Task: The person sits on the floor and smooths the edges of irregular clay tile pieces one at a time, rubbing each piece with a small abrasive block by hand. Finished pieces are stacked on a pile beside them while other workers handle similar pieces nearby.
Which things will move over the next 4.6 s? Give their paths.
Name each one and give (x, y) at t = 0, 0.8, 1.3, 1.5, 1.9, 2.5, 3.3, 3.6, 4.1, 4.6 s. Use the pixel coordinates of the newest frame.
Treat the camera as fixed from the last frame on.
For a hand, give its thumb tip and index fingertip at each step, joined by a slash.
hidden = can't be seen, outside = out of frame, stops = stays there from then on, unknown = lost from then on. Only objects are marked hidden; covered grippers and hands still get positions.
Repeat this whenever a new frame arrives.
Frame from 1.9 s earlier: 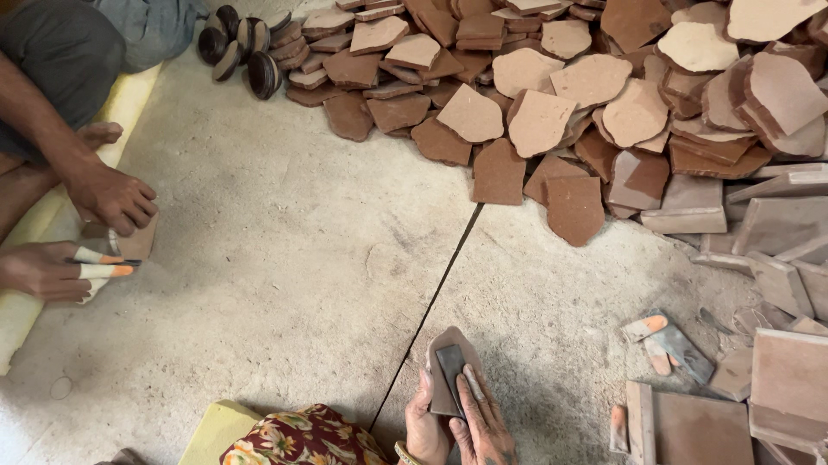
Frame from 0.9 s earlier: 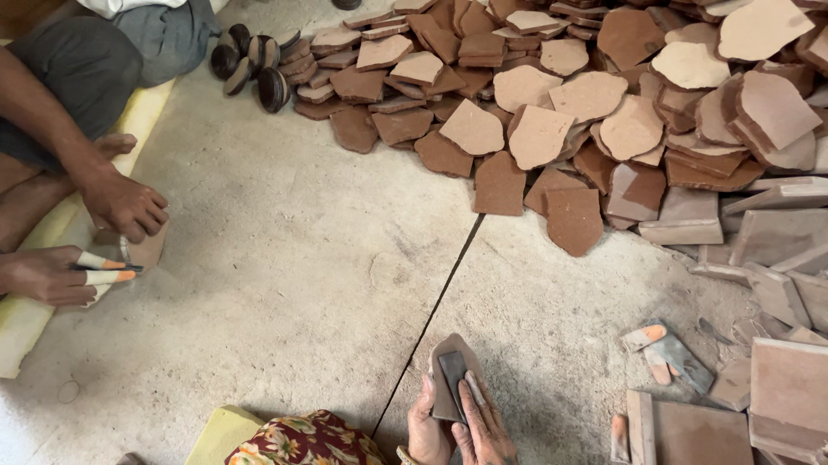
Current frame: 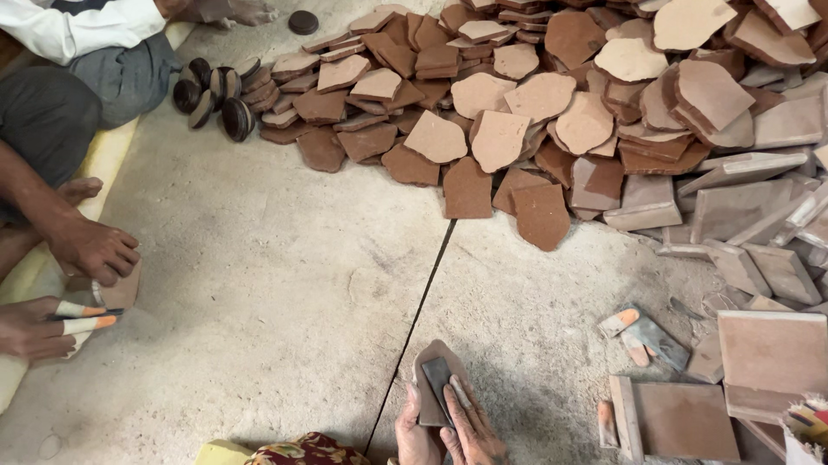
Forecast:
shield-shaped clay tile: (439, 381) (441, 382) (435, 367) (434, 357) (431, 352) (448, 348) (442, 371) (452, 373) (456, 382) (459, 384)
dark gray abrasive block: (441, 387) (443, 389) (442, 374) (444, 364) (476, 389) (479, 391) (468, 369) (476, 374) (474, 355) (478, 343)
left hand: (406, 383)/(431, 367) (408, 384)/(437, 365) (405, 373)/(429, 353) (408, 364)/(431, 338) (386, 363)/(428, 326) (404, 353)/(446, 316) (401, 365)/(452, 332) (409, 361)/(458, 337) (411, 363)/(457, 345) (425, 364)/(465, 346)
right hand: (445, 423)/(449, 387) (447, 427)/(452, 389) (450, 409)/(451, 370) (456, 399)/(455, 364) (494, 425)/(492, 393) (470, 424)/(485, 380) (466, 411)/(476, 366) (465, 414)/(482, 368) (460, 413)/(475, 356) (467, 397)/(481, 349)

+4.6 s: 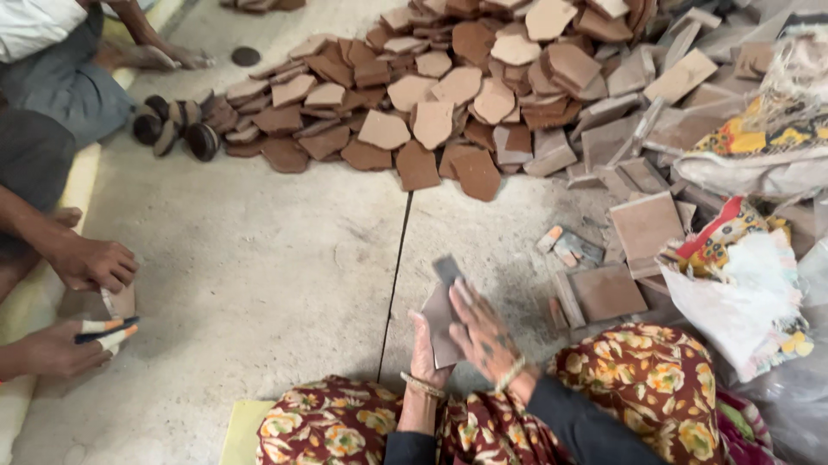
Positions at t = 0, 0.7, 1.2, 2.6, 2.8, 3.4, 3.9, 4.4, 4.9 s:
shield-shaped clay tile: (444, 324) (431, 338) (440, 339) (441, 318) (451, 322) (435, 302) (434, 316) (435, 319) (407, 331)
dark gray abrasive block: (452, 280) (430, 322) (420, 300) (414, 320) (442, 289) (438, 296) (399, 322) (389, 309) (410, 301)
left hand: (412, 311)/(443, 295) (397, 317)/(440, 295) (396, 316)/(443, 287) (415, 322)/(426, 281) (414, 304)/(443, 285) (399, 294)/(428, 264) (381, 306)/(415, 277) (387, 305)/(413, 275) (378, 315)/(408, 286)
right hand: (451, 325)/(456, 286) (429, 357)/(432, 305) (424, 348)/(426, 296) (422, 349)/(423, 299) (440, 316)/(448, 276) (442, 324)/(442, 284) (410, 352)/(409, 302) (404, 347)/(403, 301) (408, 337)/(411, 291)

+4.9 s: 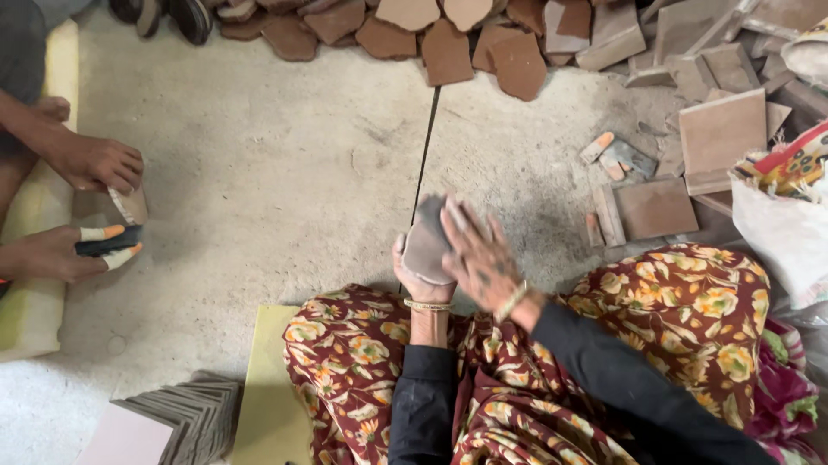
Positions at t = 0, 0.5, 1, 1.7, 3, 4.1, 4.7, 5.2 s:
shield-shaped clay tile: (431, 251) (439, 250) (453, 261) (437, 248) (445, 236) (443, 240) (448, 234) (437, 235)
dark gray abrasive block: (437, 221) (459, 213) (466, 203) (458, 225) (435, 248) (448, 191) (441, 207) (450, 240)
left hand: (401, 233)/(432, 203) (399, 239)/(423, 199) (407, 245)/(442, 213) (405, 248)/(418, 219) (392, 237)/(430, 203) (396, 236)/(426, 201) (392, 235)/(431, 206) (381, 245)/(435, 199)
right hand: (435, 259)/(438, 210) (457, 249)/(464, 203) (481, 220)/(485, 214) (469, 266)/(468, 244) (447, 315)/(445, 248) (452, 274)/(455, 220) (443, 276)/(451, 231) (459, 305)/(458, 240)

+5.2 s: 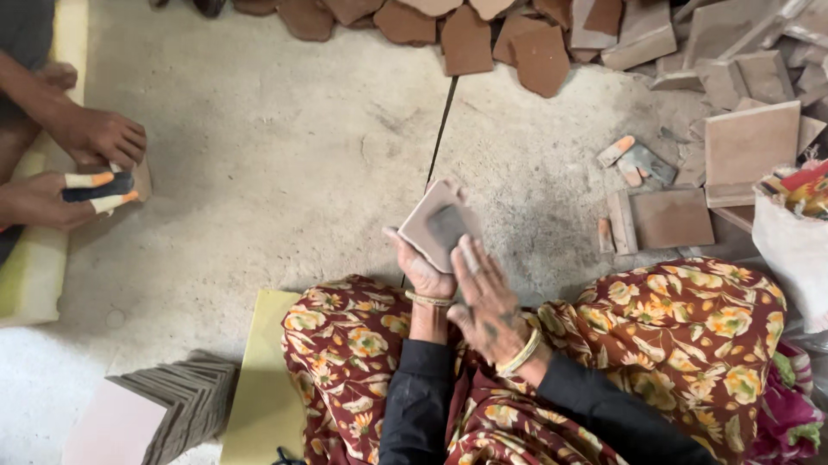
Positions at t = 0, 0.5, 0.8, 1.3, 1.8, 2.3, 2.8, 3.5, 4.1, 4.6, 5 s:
shield-shaped clay tile: (439, 226) (454, 233) (462, 235) (483, 246) (464, 233) (441, 236) (450, 225) (464, 224) (457, 235) (458, 238) (466, 207)
dark gray abrasive block: (452, 231) (529, 204) (532, 223) (516, 216) (521, 220) (469, 220) (500, 211) (501, 210) (480, 216) (474, 219) (526, 222)
left hand: (381, 232)/(439, 189) (382, 234)/(448, 187) (410, 228)/(453, 188) (479, 259)/(466, 241) (462, 243)/(451, 227) (449, 242)/(448, 230) (451, 228)/(441, 225) (466, 230)/(460, 218) (472, 233)/(471, 230) (479, 232)/(477, 224) (462, 208)/(449, 195)
right hand: (456, 298)/(459, 232) (531, 228)/(514, 230) (533, 233)/(523, 240) (516, 230)/(516, 196) (523, 226)/(528, 211) (484, 239)/(473, 213) (510, 218)/(504, 199) (510, 238)/(507, 202) (491, 235)/(485, 210) (495, 234)/(485, 210) (535, 218)/(535, 204)

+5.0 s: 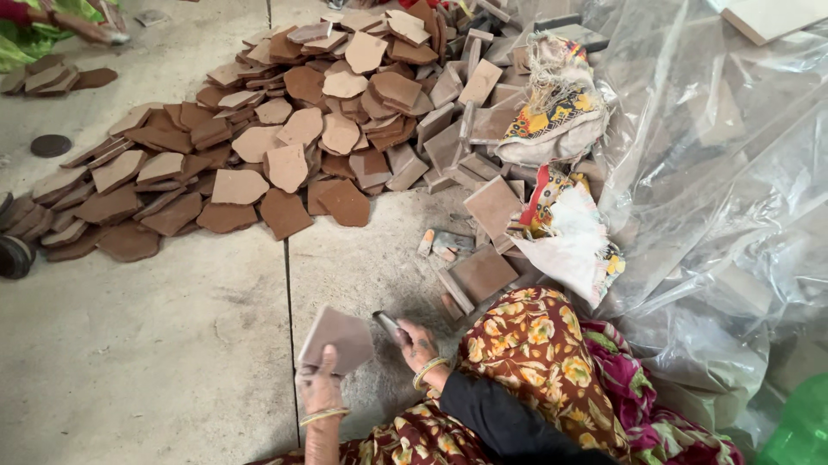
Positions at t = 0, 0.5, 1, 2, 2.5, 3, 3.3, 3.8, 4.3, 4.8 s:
shield-shaped clay tile: (336, 342) (264, 376) (306, 364) (346, 357) (347, 351) (341, 355) (338, 356) (350, 353) (359, 358) (342, 349)
dark gray abrasive block: (392, 329) (436, 299) (402, 342) (390, 337) (360, 347) (341, 348) (333, 338) (326, 367) (346, 326) (360, 338)
left hand: (331, 346)/(319, 339) (239, 370)/(253, 366) (288, 348)/(288, 348) (332, 351)/(330, 345) (306, 358)/(330, 333) (300, 370)/(336, 334) (299, 373)/(334, 340) (296, 385)/(329, 349) (346, 351)/(346, 353) (346, 373)/(325, 374)
right hand: (398, 322)/(393, 311) (436, 290)/(430, 282) (394, 329)/(394, 322) (395, 339)/(392, 328) (369, 371)/(364, 338) (350, 364)/(347, 329) (340, 368)/(335, 331) (337, 383)/(325, 351) (349, 349)/(346, 320) (371, 348)/(366, 332)

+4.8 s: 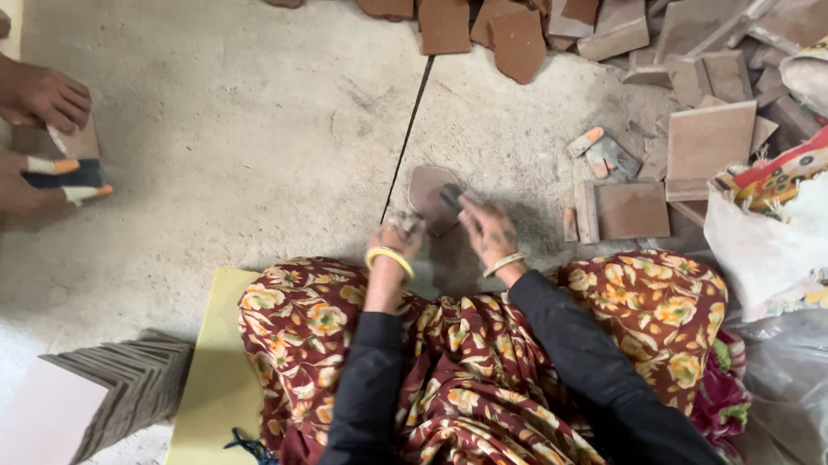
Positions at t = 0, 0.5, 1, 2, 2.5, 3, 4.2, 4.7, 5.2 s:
shield-shaped clay tile: (435, 200) (447, 206) (447, 206) (376, 171) (444, 193) stops
dark gray abrasive block: (455, 199) (454, 215) (463, 212) (428, 185) (453, 193) (445, 200) (438, 192) (433, 205) (458, 165)
left hand: (424, 222)/(405, 211) (442, 248)/(418, 180) (442, 250)/(409, 187) (390, 180)/(380, 154) (420, 204)/(402, 170) (439, 227)/(425, 170) (426, 224)/(399, 167) (425, 222)/(388, 162) (414, 216)/(400, 164)
right hand: (461, 214)/(463, 197) (457, 249)/(459, 216) (451, 252)/(467, 210) (428, 234)/(435, 194) (438, 238)/(461, 203) (437, 234)/(441, 200) (439, 238)/(432, 199) (437, 255)/(429, 220) (443, 211)/(448, 173)

